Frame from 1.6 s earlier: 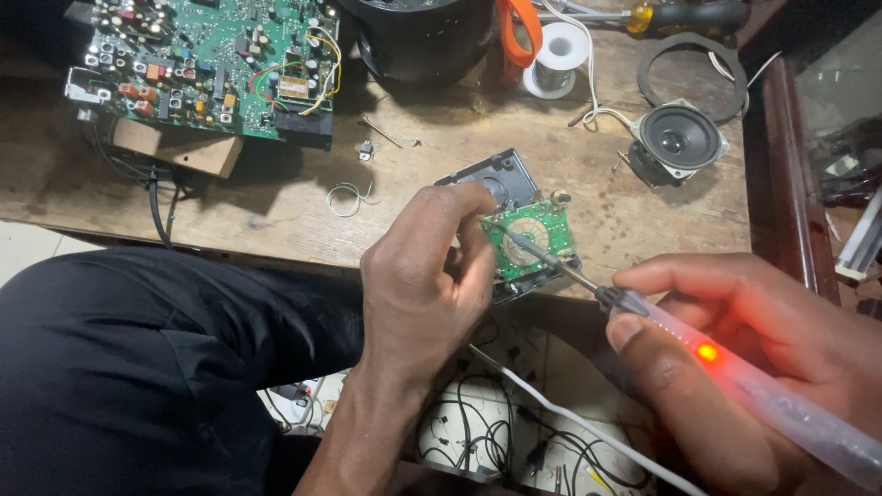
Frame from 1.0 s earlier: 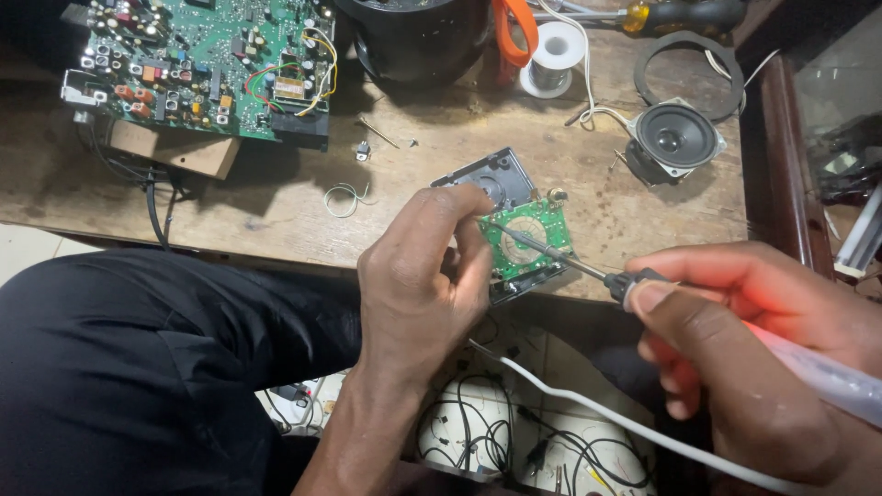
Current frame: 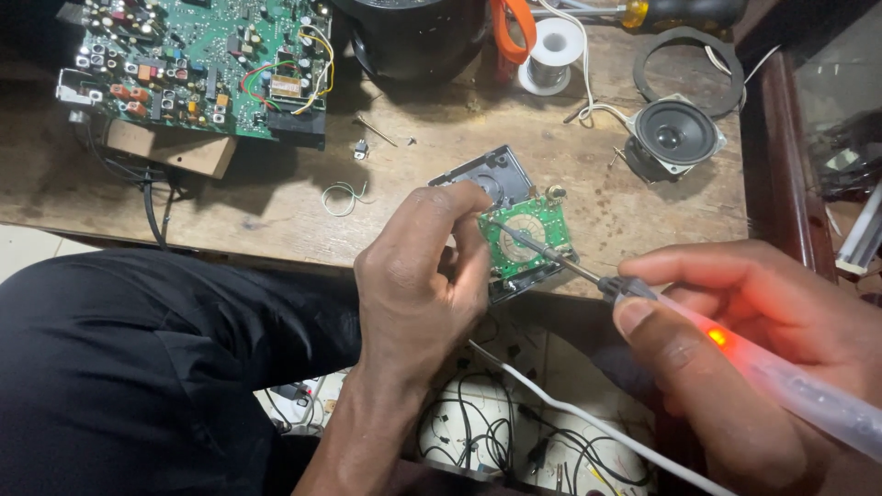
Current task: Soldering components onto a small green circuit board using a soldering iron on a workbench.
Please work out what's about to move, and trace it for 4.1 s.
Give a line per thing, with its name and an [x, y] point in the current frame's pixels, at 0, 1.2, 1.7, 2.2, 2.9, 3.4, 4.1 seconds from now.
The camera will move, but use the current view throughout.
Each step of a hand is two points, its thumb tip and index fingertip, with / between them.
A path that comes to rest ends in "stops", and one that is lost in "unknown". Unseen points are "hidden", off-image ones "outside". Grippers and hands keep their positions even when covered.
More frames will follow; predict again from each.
left hand: [459, 223]/[487, 207] [444, 223]/[476, 194] [443, 199]/[455, 188] [448, 192]/[454, 184] [406, 179]/[418, 179] [436, 202]/[456, 200] [460, 211]/[470, 210]

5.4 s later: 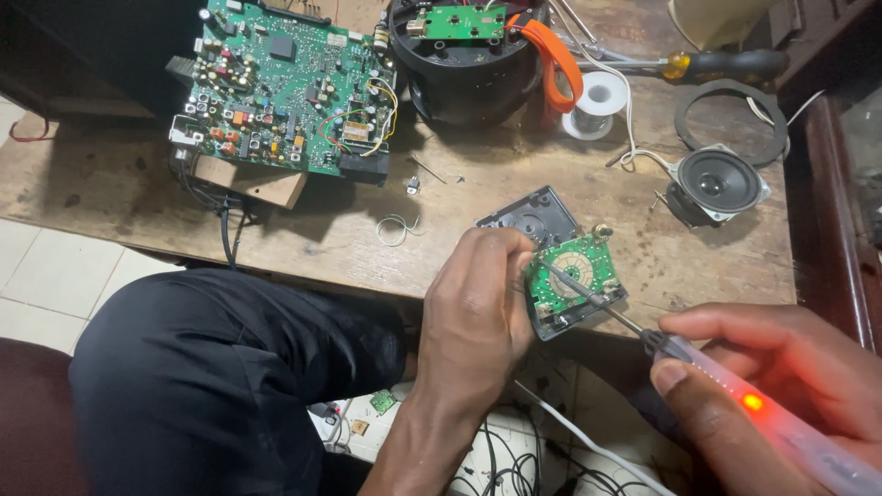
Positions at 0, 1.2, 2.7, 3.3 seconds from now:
left hand: [521, 254]/[529, 250] [521, 254]/[528, 254] [529, 272]/[527, 228] [529, 271]/[527, 227]

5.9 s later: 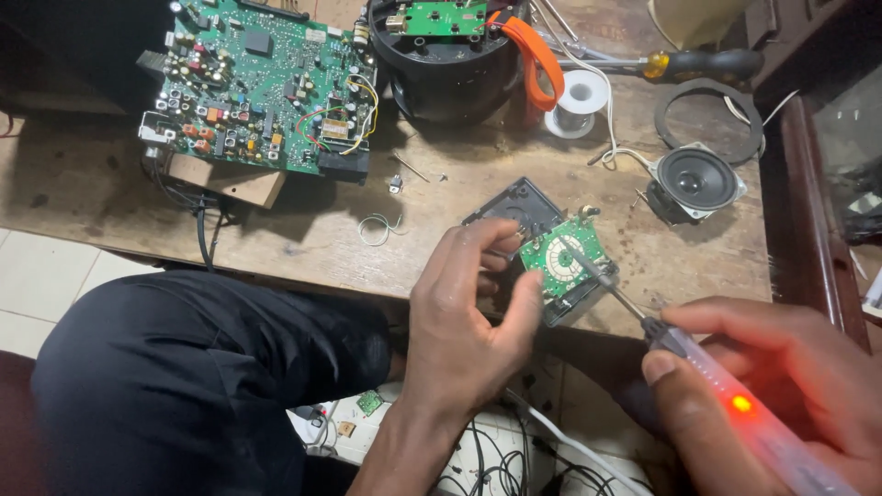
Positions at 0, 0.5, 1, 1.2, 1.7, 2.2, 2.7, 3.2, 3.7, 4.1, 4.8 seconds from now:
soldering iron with translucent handle and red light: [725, 390] [706, 397] [698, 390] [699, 391] [708, 381] [716, 369] [718, 366] [713, 378] [710, 378] [715, 367] [706, 380]
left hand: [533, 280]/[519, 231] [551, 312]/[515, 243] [542, 318]/[512, 240] [541, 315]/[513, 244] [539, 313]/[511, 245] stops
right hand: [657, 360]/[669, 320] [644, 364]/[655, 325] [635, 366]/[645, 324] [632, 366]/[644, 324] [640, 356]/[647, 318] [650, 349]/[654, 315] [657, 345]/[658, 310] [647, 352]/[654, 318] [643, 355]/[650, 314] [649, 349]/[650, 313] [637, 357]/[646, 317]

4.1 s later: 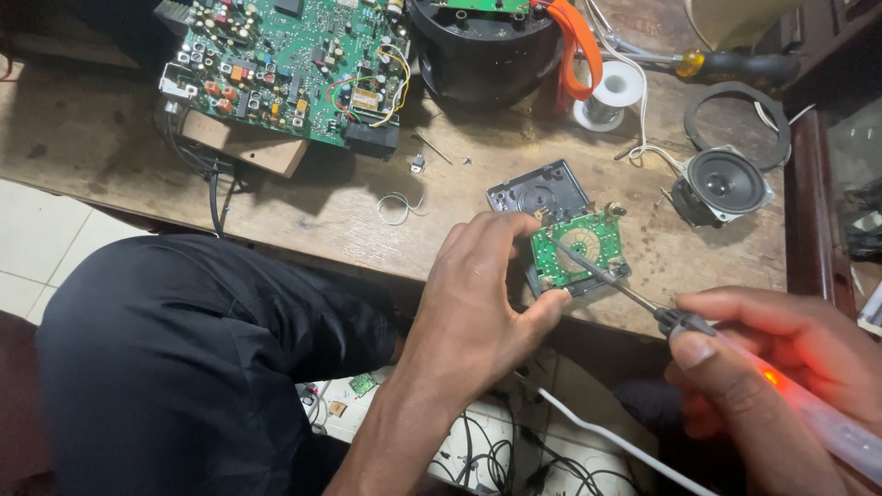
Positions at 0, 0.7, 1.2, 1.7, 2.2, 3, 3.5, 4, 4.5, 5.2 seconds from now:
soldering iron with translucent handle and red light: [750, 366] [742, 379] [734, 375] [730, 380] [736, 384] [734, 384] stops
right hand: [682, 345]/[683, 309] [671, 351]/[681, 312] [664, 350]/[675, 305] [659, 353]/[677, 308] [663, 356]/[680, 313] [665, 358]/[678, 314] [661, 358]/[678, 311] stops

